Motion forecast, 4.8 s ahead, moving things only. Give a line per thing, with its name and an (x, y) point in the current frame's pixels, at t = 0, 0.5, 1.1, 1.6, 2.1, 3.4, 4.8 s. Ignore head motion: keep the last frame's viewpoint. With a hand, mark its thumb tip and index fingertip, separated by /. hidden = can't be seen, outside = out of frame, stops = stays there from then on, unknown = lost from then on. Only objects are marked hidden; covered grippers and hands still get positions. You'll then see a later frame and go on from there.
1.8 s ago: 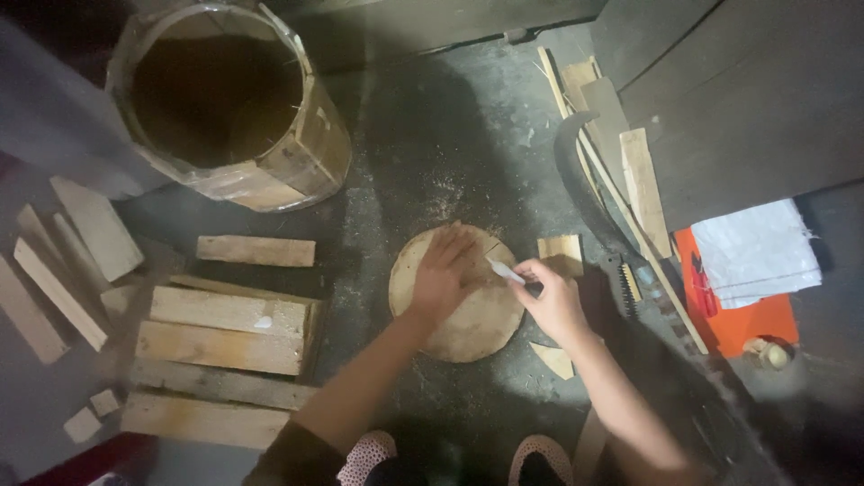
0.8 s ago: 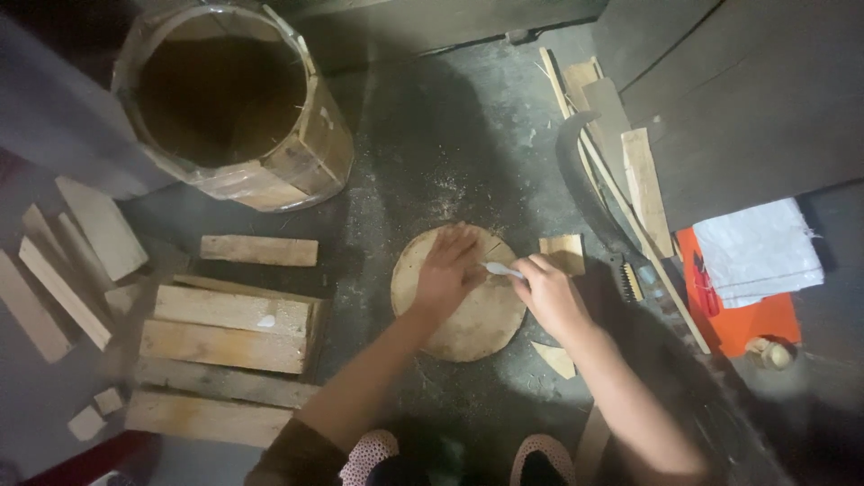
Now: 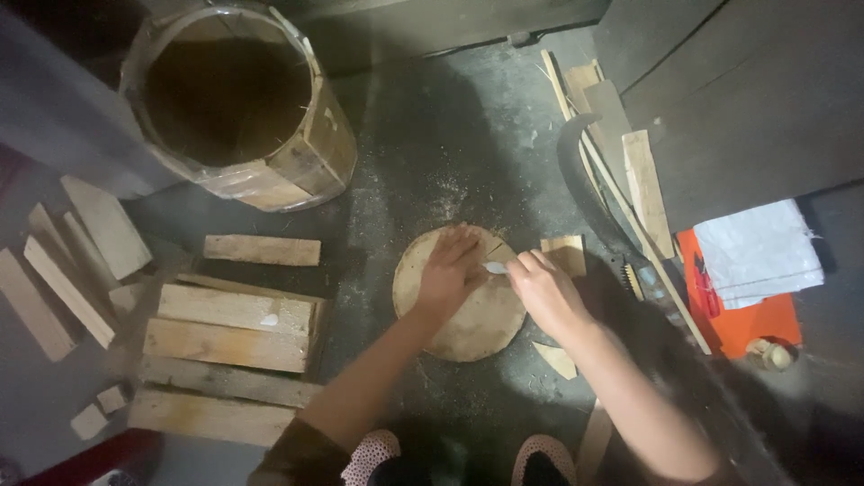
small white glue bottle: (498, 267) (498, 268) (498, 268) (497, 269) (524, 258) (525, 272) (524, 274)
right hand: (513, 276)/(512, 274) (512, 276)/(513, 276) (513, 277)/(514, 276) (513, 273)/(511, 274) (527, 272)/(530, 262) (520, 282)/(530, 277) (518, 284)/(528, 277)

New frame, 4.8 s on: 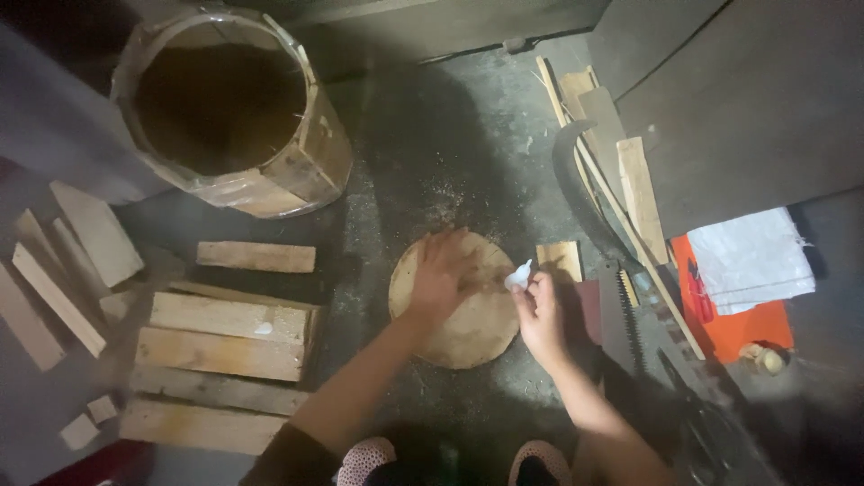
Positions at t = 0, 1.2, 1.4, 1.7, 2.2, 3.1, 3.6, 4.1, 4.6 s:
round wooden disc: (456, 300) (456, 300) (456, 300) (456, 300) (456, 300) (449, 308) (442, 323) stops
small white glue bottle: (518, 277) (590, 248) (612, 234) (611, 236) (613, 241) (549, 274) (530, 262) (588, 233) (590, 240)
left hand: (480, 285)/(479, 253) (477, 283)/(477, 254) (478, 282)/(478, 252) (480, 282)/(479, 251) (480, 283)/(480, 252) (469, 291)/(465, 258) (463, 305)/(454, 273) (461, 302)/(447, 264) (397, 287)/(385, 261)
right hand: (513, 287)/(523, 280) (586, 258)/(599, 256) (605, 246)/(617, 244) (607, 247)/(620, 245) (605, 253)/(621, 252) (542, 286)/(557, 283) (528, 273)/(542, 268) (580, 244)/(600, 240) (581, 248)/(601, 248)

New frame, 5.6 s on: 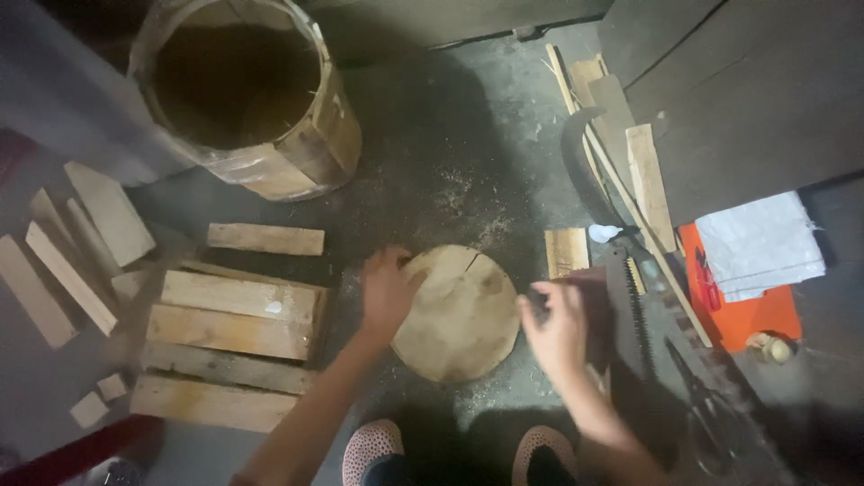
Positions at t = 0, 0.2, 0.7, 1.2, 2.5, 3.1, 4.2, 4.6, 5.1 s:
round wooden disc: (454, 313) (444, 331) (312, 280) (309, 285) (340, 296) (343, 297) (359, 301) (355, 301) (367, 302)
left hand: (422, 272)/(409, 255) (412, 298)/(404, 287) (228, 299)/(236, 302) (219, 296)/(232, 306) (254, 312)/(268, 309) (258, 308)/(273, 305) (274, 304)/(289, 305) (272, 307)/(289, 305) (280, 303)/(299, 302)
right hand: (526, 295)/(540, 284) (499, 315)/(511, 298) (465, 268)/(478, 225) (426, 337)/(422, 284) (484, 252)/(485, 244) (475, 247)/(475, 242) (459, 284)/(484, 240) (445, 285)/(448, 239) (455, 282)/(462, 232)

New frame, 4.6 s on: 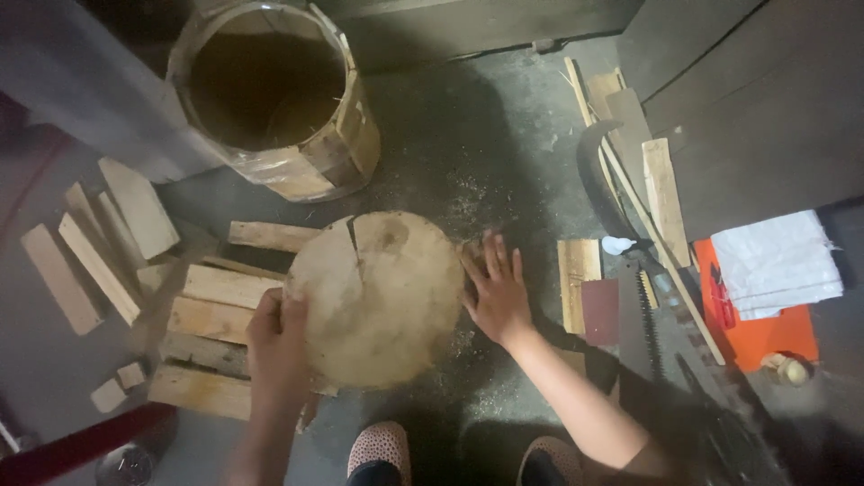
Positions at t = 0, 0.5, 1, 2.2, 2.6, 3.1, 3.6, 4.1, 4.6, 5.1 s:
round wooden disc: (374, 300) (385, 301) (485, 331) (516, 305) (514, 302) (512, 301) (494, 306) (490, 308) (488, 310) (479, 309)
left hand: (295, 301)/(311, 300) (304, 297)/(320, 298) (424, 306)/(425, 301) (464, 267)/(461, 266) (461, 261)/(454, 265) (459, 260)/(452, 254) (464, 248)/(462, 244) (471, 254)/(469, 245) (493, 285)/(487, 258) (497, 282)/(487, 257)
right hand: (461, 290)/(465, 244) (470, 287)/(479, 238) (524, 285)/(525, 269) (525, 249)/(528, 243) (530, 250)/(529, 234) (519, 245)/(520, 230) (526, 265)/(531, 240) (532, 269)/(532, 253) (532, 278)/(538, 246) (532, 283)/(525, 248)

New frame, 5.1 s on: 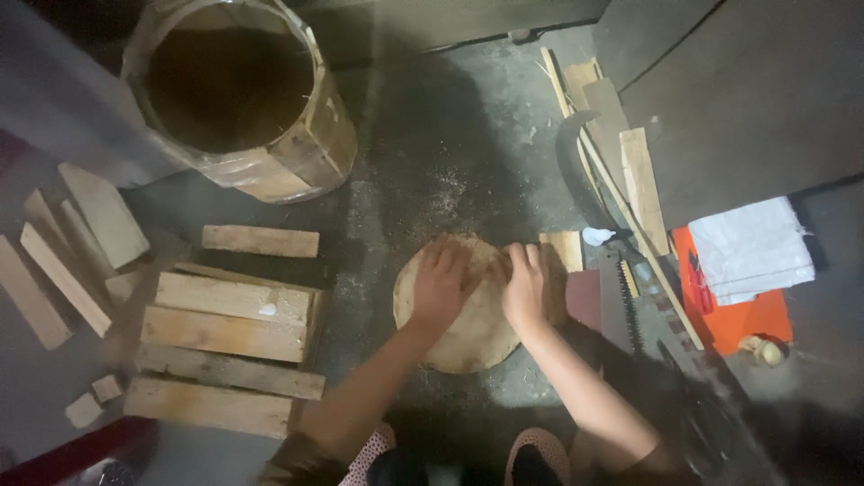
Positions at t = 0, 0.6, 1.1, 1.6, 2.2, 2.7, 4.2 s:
round wooden disc: (462, 304) (460, 305) (460, 305) (458, 304) (459, 300) (458, 305) (443, 294)
right hand: (514, 276)/(506, 241) (498, 282)/(496, 277) (492, 276)/(491, 271) (511, 278)/(497, 270) (512, 278)/(496, 266) (512, 276)/(502, 275) (494, 286)/(488, 269)

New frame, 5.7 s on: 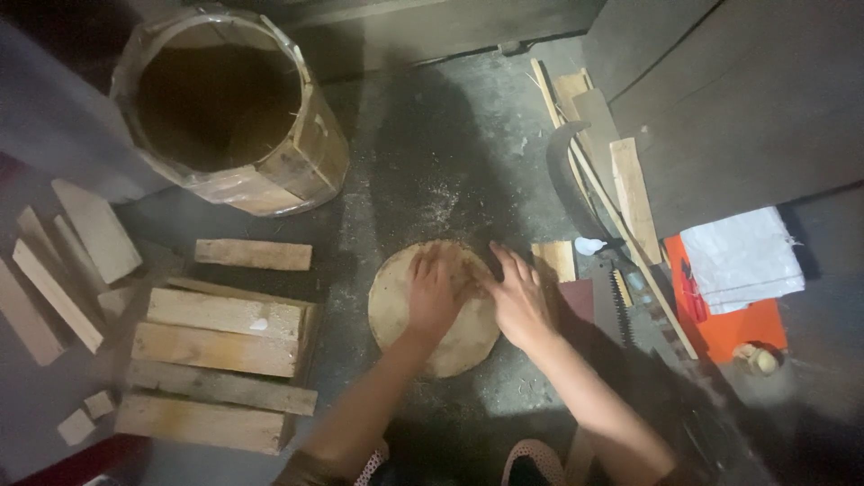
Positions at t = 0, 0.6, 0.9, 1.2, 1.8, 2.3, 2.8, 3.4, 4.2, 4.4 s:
right hand: (496, 287)/(477, 279) (494, 286)/(477, 276) (491, 285)/(477, 274) (497, 290)/(479, 277) (503, 290)/(482, 275) (505, 289)/(483, 274) (502, 287)/(487, 281) (483, 231)/(474, 217) (450, 222)/(455, 213) (439, 221)/(448, 216)

